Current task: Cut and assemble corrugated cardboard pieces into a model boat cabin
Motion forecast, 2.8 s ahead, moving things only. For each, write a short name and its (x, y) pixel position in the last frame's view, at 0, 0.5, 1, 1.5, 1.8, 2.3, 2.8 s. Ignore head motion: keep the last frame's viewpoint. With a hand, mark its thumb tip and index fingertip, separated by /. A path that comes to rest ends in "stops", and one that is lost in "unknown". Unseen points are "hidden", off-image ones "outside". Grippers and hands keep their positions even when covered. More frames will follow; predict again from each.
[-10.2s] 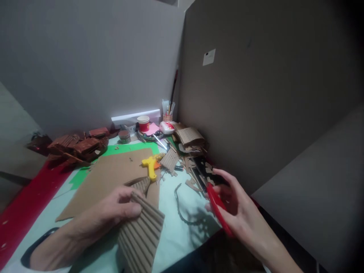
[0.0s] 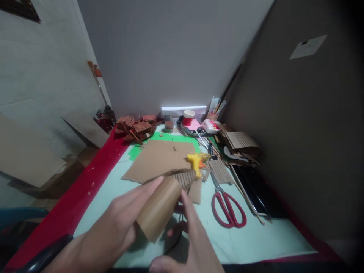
large corrugated cardboard piece: (159, 208) (164, 188) (164, 189) (160, 176) (159, 175) (162, 182) (161, 180)
cardboard boat hull: (181, 180) (181, 180) (161, 191) (155, 182) (157, 179) (162, 182) (160, 182)
left hand: (146, 206)/(165, 179) (154, 180)/(157, 181) (158, 185)/(158, 183) (151, 174)/(149, 174) (150, 178)/(150, 174) (155, 185)/(153, 181) (151, 185)/(155, 177)
right hand: (153, 241)/(177, 187) (176, 193)/(175, 198) (179, 192)/(177, 197) (172, 176)/(172, 180) (171, 175)/(169, 175) (181, 179)/(173, 178) (163, 195)/(159, 171)

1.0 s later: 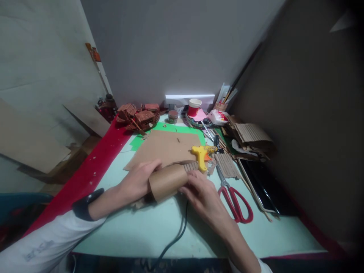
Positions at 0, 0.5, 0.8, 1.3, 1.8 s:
large corrugated cardboard piece: (168, 182) (163, 169) (163, 167) (165, 174) (164, 172)
cardboard boat hull: (166, 187) (159, 176) (162, 173) (167, 176) (165, 176)
left hand: (161, 177)/(161, 175) (154, 166)/(152, 166) (153, 169)/(153, 166) (158, 178)/(156, 174) (154, 177)/(158, 169)
right hand: (183, 185)/(182, 191) (176, 169)/(176, 172) (175, 168)/(172, 167) (186, 172)/(177, 171) (166, 188)/(163, 163)

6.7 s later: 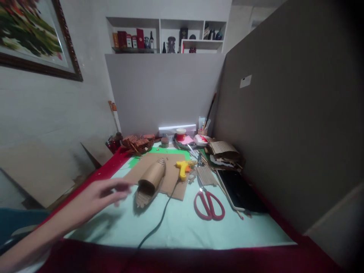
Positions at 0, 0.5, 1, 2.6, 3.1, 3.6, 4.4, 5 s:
large corrugated cardboard piece: (152, 177) (152, 178) (163, 170) (160, 149) (164, 146) (166, 143) (156, 148) (160, 150)
black marker with orange end: (200, 159) (200, 159) (200, 159) (200, 159) (200, 159) (201, 149) (192, 159) (175, 134)
left hand: (127, 225)/(142, 191) (151, 185)/(158, 157) (152, 168)/(162, 143) (163, 140)/(159, 137) (165, 138)/(160, 136) (160, 135)/(157, 129) (156, 140)/(147, 133) (158, 143)/(161, 146)

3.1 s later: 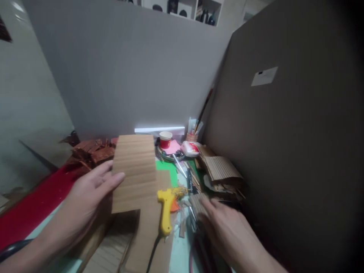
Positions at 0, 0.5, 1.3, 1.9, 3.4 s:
large corrugated cardboard piece: (134, 173) (136, 174) (121, 177) (123, 189) (137, 192)
black marker with orange end: (189, 180) (190, 166) (179, 198) (152, 166) (211, 227)
left hand: (131, 173)/(127, 158) (118, 172)/(118, 150) (113, 176)/(100, 153) (113, 192)/(122, 189) (112, 206)/(113, 172)
right hand: (206, 216)/(200, 212) (185, 179)/(187, 175) (171, 221)/(167, 217) (142, 177)/(139, 183) (178, 196)/(177, 192)

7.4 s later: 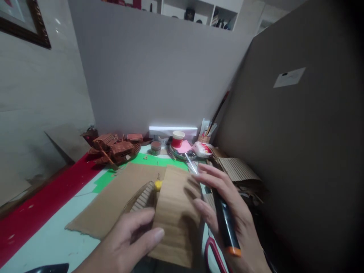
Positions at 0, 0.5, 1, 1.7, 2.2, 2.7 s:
large corrugated cardboard piece: (177, 216) (171, 206) (172, 212) (172, 203) (174, 205) (173, 207)
black marker with orange end: (224, 216) (205, 223) (217, 221) (223, 222) (227, 224) (225, 227)
left hand: (171, 222)/(169, 232) (161, 212)/(163, 227) (156, 205)/(150, 219) (163, 209)/(172, 202) (164, 216)/(161, 232) (163, 205)/(171, 196)
right hand: (196, 196)/(195, 179) (172, 228)/(179, 183) (183, 212)/(188, 179) (189, 198)/(187, 186) (192, 195)/(190, 184) (191, 196)/(188, 186)

